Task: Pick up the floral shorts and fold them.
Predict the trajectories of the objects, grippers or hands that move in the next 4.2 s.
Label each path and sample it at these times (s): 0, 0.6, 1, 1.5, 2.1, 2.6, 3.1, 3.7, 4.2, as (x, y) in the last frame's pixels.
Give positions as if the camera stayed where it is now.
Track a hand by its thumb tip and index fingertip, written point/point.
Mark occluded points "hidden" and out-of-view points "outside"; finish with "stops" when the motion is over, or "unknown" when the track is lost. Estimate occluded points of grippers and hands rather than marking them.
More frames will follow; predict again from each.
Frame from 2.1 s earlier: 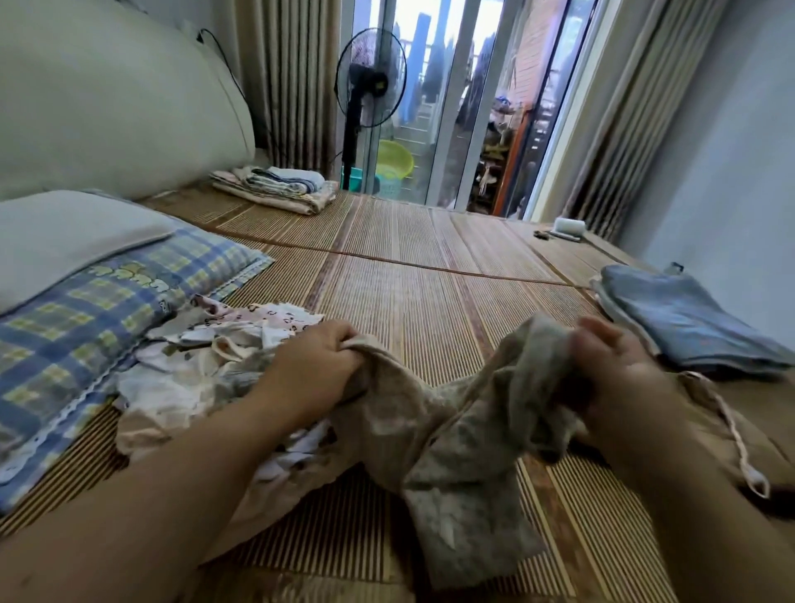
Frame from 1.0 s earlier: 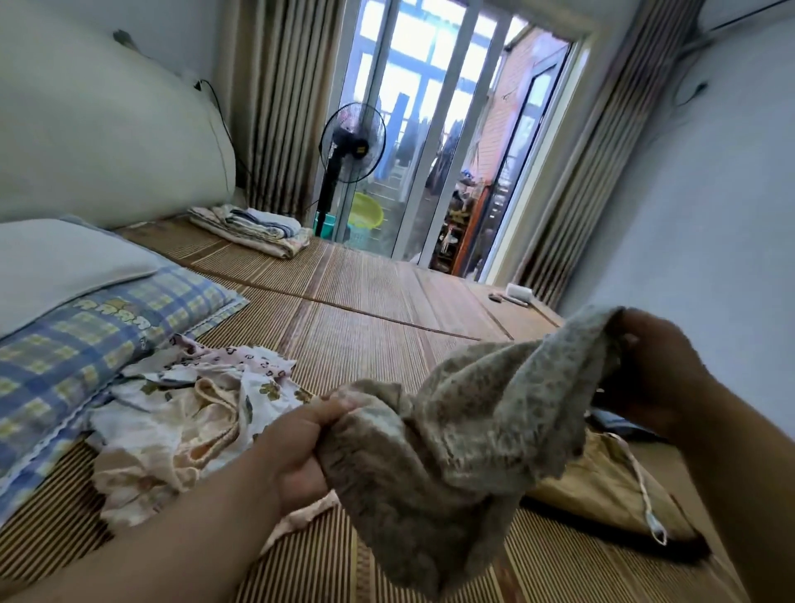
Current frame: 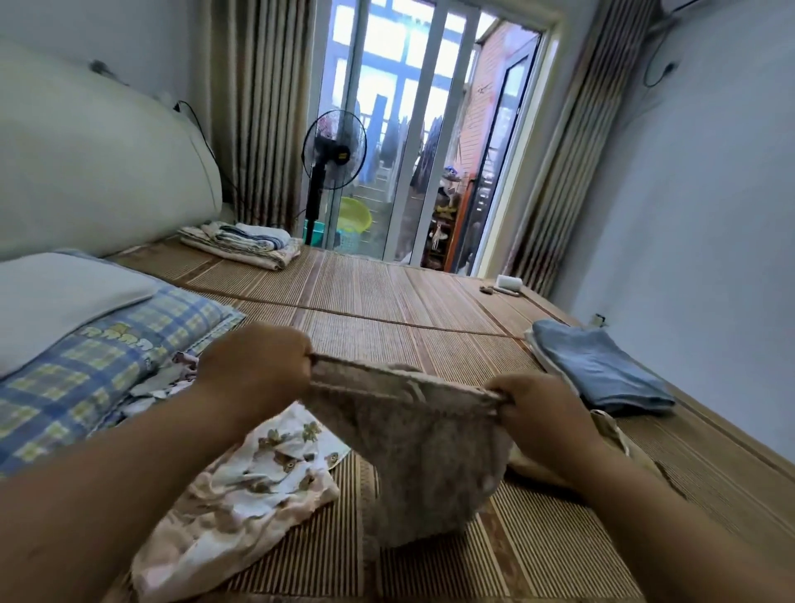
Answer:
grey floral shorts: (422, 441) (468, 287) (515, 289) (602, 259) (526, 289) (564, 299) (493, 350) (467, 450) (443, 499)
left hand: (316, 359)/(302, 375) (391, 58)/(407, 72) (399, 119)/(422, 156) (464, 73)/(451, 85) (601, 31)/(576, 129) (496, 207)/(507, 216) (462, 210)/(463, 216) (417, 481)/(407, 482) (404, 460)/(392, 451)
right hand: (480, 397)/(466, 397) (607, 121)/(597, 123) (651, 170)/(638, 182) (726, 149)/(733, 134) (590, 68)/(536, 129) (592, 185)/(566, 152) (577, 224)/(556, 216) (495, 488)/(478, 477) (478, 476)/(485, 468)

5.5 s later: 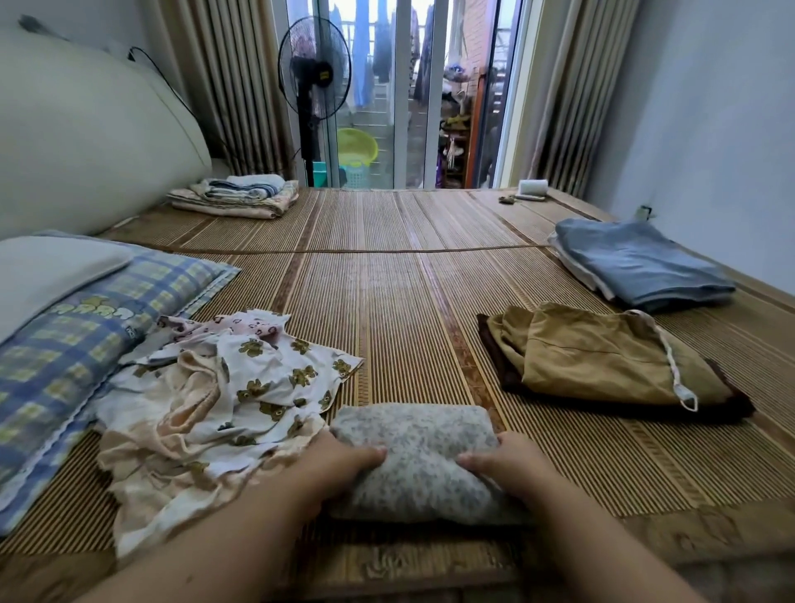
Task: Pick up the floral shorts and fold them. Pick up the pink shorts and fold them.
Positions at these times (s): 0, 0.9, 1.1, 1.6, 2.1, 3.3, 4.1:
grey floral shorts: (416, 463) (616, 328) (615, 348) (589, 355) stops
pale pink shorts: (180, 410) (180, 410) (180, 410) (180, 410) (180, 410) (125, 391) (10, 314)
left hand: (389, 445)/(354, 438) (572, 316)/(538, 295) (600, 331)/(561, 286) (589, 383)/(558, 338) (358, 423)/(361, 357) (187, 405)/(177, 392) (126, 106)/(122, 81)
right hand: (452, 460)/(472, 450) (652, 329)/(679, 301) (649, 333)/(656, 298) (585, 354)/(613, 332) (373, 416)/(378, 346) (200, 377)/(206, 380) outside

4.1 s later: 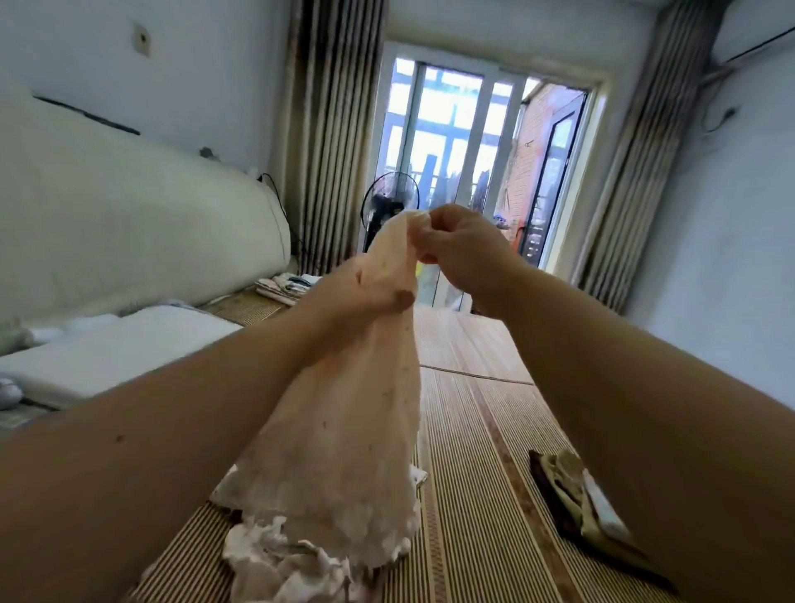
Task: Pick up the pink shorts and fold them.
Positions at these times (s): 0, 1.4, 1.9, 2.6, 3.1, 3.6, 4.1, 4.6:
pale pink shorts: (348, 410) (589, 444) (581, 470) (540, 421) (534, 445) (567, 475) (558, 514) (529, 582)
left hand: (417, 300)/(395, 275) (517, 314)/(490, 316) (516, 343)/(482, 339) (493, 239)/(493, 242) (474, 308)/(469, 321) (582, 360)/(525, 300) (533, 396)/(525, 424) (495, 580)/(490, 586)
right hand: (408, 223)/(405, 243) (661, 281)/(648, 278) (660, 336)/(681, 372) (689, 291)/(671, 299) (601, 330)/(611, 334) (578, 336)/(572, 319) (594, 393)/(589, 399) (570, 598)/(544, 583)

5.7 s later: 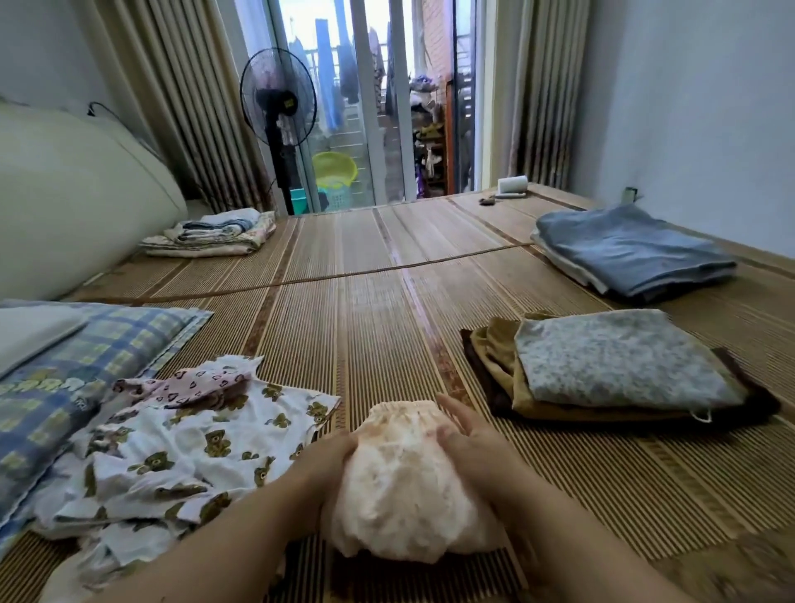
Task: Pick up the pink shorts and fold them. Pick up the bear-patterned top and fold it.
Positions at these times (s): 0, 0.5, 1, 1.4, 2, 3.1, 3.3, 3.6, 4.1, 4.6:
pale pink shorts: (404, 482) (626, 335) (598, 370) (602, 344) stops
white bear-patterned pants: (168, 504) (168, 504) (168, 504) (168, 504) (168, 504) (173, 549) (133, 560) (52, 538) (11, 348) (85, 345)
left hand: (365, 438)/(375, 443) (570, 331)/(576, 291) (617, 365)/(578, 323) (569, 380)/(529, 332) (241, 499)/(234, 401) (136, 518)/(151, 476) (134, 493)/(153, 467) (59, 479)/(44, 519) outside outside
right hand: (432, 423)/(426, 392) (640, 300)/(624, 284) (587, 339)/(595, 318) (600, 350)/(614, 298) (237, 491)/(233, 385) (196, 496)/(208, 505) (125, 480)/(143, 503) (149, 367)/(143, 388) outside outside

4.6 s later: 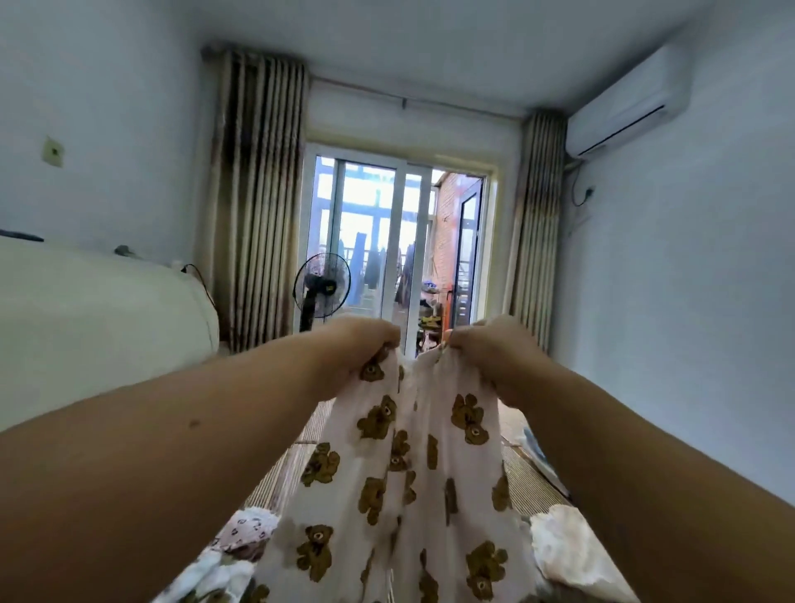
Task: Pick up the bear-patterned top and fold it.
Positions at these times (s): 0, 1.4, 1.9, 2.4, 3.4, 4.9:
white bear-patterned pants: (397, 491) (440, 480) (430, 593) outside outside (588, 525)
left hand: (395, 349)/(390, 357) (423, 384)/(414, 404) outside outside outside (566, 533)/(558, 491)
right hand: (450, 339)/(455, 350) (470, 378)/(469, 388) outside outside outside (614, 517)/(610, 493)

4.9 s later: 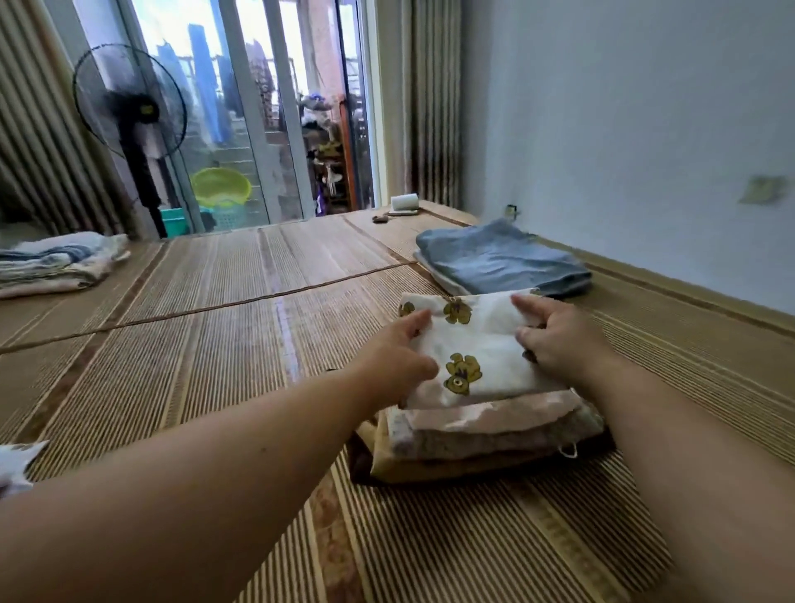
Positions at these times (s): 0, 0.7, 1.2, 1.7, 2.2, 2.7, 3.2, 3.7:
white bear-patterned pants: (472, 348) (463, 370) stops
white bear-patterned top: (19, 463) (19, 463) (19, 463) (19, 463) (72, 461) (285, 401) (266, 512) (267, 515)
left hand: (439, 369)/(431, 310) (466, 406)/(422, 347) outside/(41, 514) outside outside outside outside outside
right hand: (511, 326)/(508, 294) (455, 359)/(485, 317) outside/(79, 494) outside outside outside outside (88, 601)/outside

